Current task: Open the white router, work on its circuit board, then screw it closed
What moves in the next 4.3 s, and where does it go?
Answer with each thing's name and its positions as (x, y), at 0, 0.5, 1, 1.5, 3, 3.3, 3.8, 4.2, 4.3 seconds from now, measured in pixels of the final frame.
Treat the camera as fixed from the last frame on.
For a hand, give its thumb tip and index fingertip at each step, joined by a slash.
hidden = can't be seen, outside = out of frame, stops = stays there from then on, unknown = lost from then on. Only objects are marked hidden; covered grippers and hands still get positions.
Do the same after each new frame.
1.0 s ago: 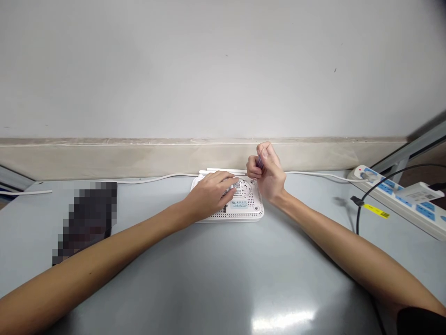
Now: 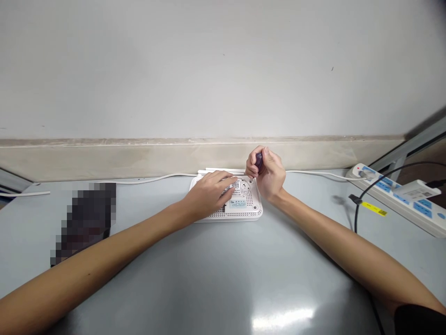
purple-handled screwdriver: (258, 163) (258, 163) (259, 163) (260, 164) (262, 159) (265, 156) (270, 154) (276, 154) (275, 156)
small black screw: (251, 181) (251, 181) (252, 181) (252, 181) (251, 182) (251, 181) (252, 181) (248, 186) (246, 190)
left hand: (234, 189)/(240, 183) (234, 189)/(240, 182) (235, 189)/(240, 182) (234, 189)/(240, 182) (234, 189)/(239, 182) (234, 190)/(239, 182) (234, 189)/(239, 182) (239, 193)/(242, 182) (244, 199)/(245, 185)
right hand: (267, 145)/(256, 165) (266, 144)/(256, 166) (268, 144)/(257, 166) (263, 149)/(264, 159) (269, 139)/(260, 162) (277, 133)/(264, 159) (282, 129)/(269, 157) (291, 123)/(277, 156) (291, 123)/(278, 157)

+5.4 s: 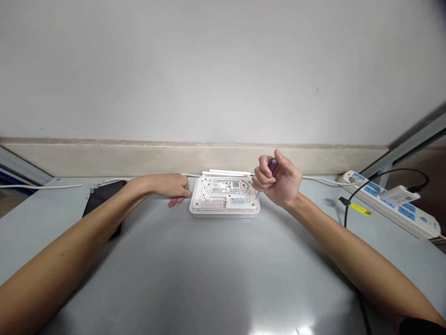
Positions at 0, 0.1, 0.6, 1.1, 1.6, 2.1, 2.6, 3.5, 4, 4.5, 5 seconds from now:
purple-handled screwdriver: (270, 170) (266, 174) (266, 177) (258, 194) stops
left hand: (188, 199)/(175, 206) (188, 199)/(176, 206) (189, 198)/(177, 206) (225, 179)/(226, 177) (236, 199)/(240, 186) (237, 200)/(240, 186) (236, 199)/(240, 186) (235, 198)/(241, 187) (234, 198)/(240, 187) (228, 195)/(238, 186) (232, 197)/(239, 186)
right hand: (274, 148)/(273, 176) (269, 153)/(271, 181) (263, 162)/(271, 185) (254, 184)/(262, 192) (257, 185)/(264, 192) (260, 189)/(257, 192) (264, 193)/(261, 197) (260, 190)/(259, 194) (261, 191)/(262, 198) (255, 186)/(263, 195) (252, 181)/(264, 192)

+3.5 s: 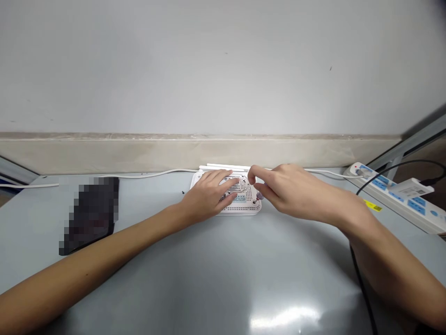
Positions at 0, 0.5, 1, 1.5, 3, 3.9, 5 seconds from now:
right hand: (262, 186)/(261, 190) (263, 188)/(264, 195) (257, 182)/(265, 191) (253, 176)/(266, 188) (259, 178)/(264, 190) (261, 190)/(253, 197) (272, 192)/(247, 187)

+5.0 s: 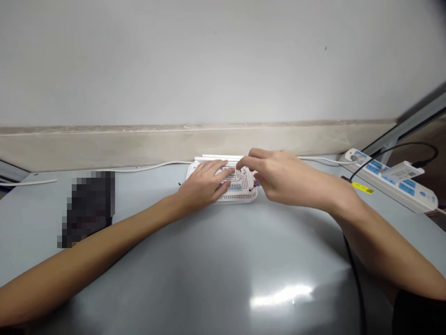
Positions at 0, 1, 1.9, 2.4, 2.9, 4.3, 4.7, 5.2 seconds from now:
right hand: (265, 180)/(240, 176) (261, 173)/(242, 173) (263, 174)/(241, 173) (266, 178)/(243, 176) (264, 177)/(243, 175) (259, 175)/(240, 174) (262, 176)/(239, 175) (256, 176)/(242, 177)

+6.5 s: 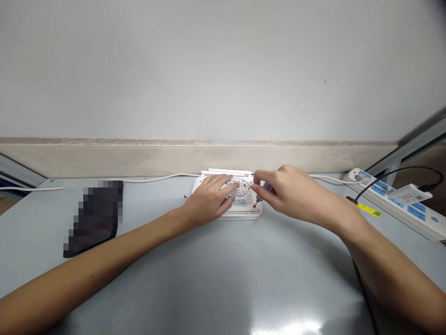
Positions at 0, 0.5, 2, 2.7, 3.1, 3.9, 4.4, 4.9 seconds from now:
right hand: (258, 186)/(268, 195) (259, 186)/(267, 196) (259, 188)/(272, 198) (261, 186)/(270, 196) (260, 182)/(264, 190) (258, 188)/(264, 193) (262, 195)/(256, 193) (262, 200)/(259, 204)

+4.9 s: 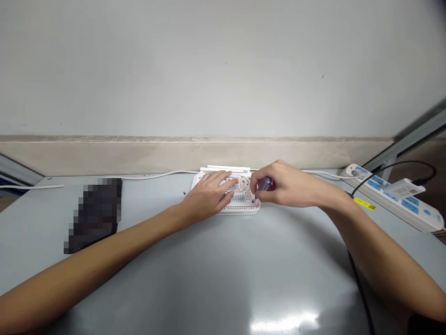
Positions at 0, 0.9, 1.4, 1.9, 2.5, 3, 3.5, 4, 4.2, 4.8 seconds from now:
purple-handled screwdriver: (264, 185) (268, 176) (271, 169) (270, 167) (267, 172) (233, 181) (201, 179) (194, 186) (200, 180) (204, 183)
small black screw: (253, 201) (253, 200) (240, 196) hidden hidden (183, 191) (183, 191) hidden hidden hidden
left hand: (231, 193)/(238, 182) (231, 193)/(237, 182) (242, 202)/(244, 194) (212, 167)/(208, 179) (184, 189)/(172, 188) (188, 172)/(174, 180) (176, 174)/(170, 192) (201, 191)/(203, 176) (208, 178)/(209, 173) (205, 174)/(211, 168)
right hand: (260, 195)/(257, 199) (262, 186)/(260, 198) (260, 180)/(256, 190) (258, 175)/(250, 184) (257, 181)/(252, 189) (223, 190)/(221, 193) (187, 189)/(198, 195) (228, 192)/(225, 178) (234, 188)/(229, 177) (243, 188)/(239, 177)

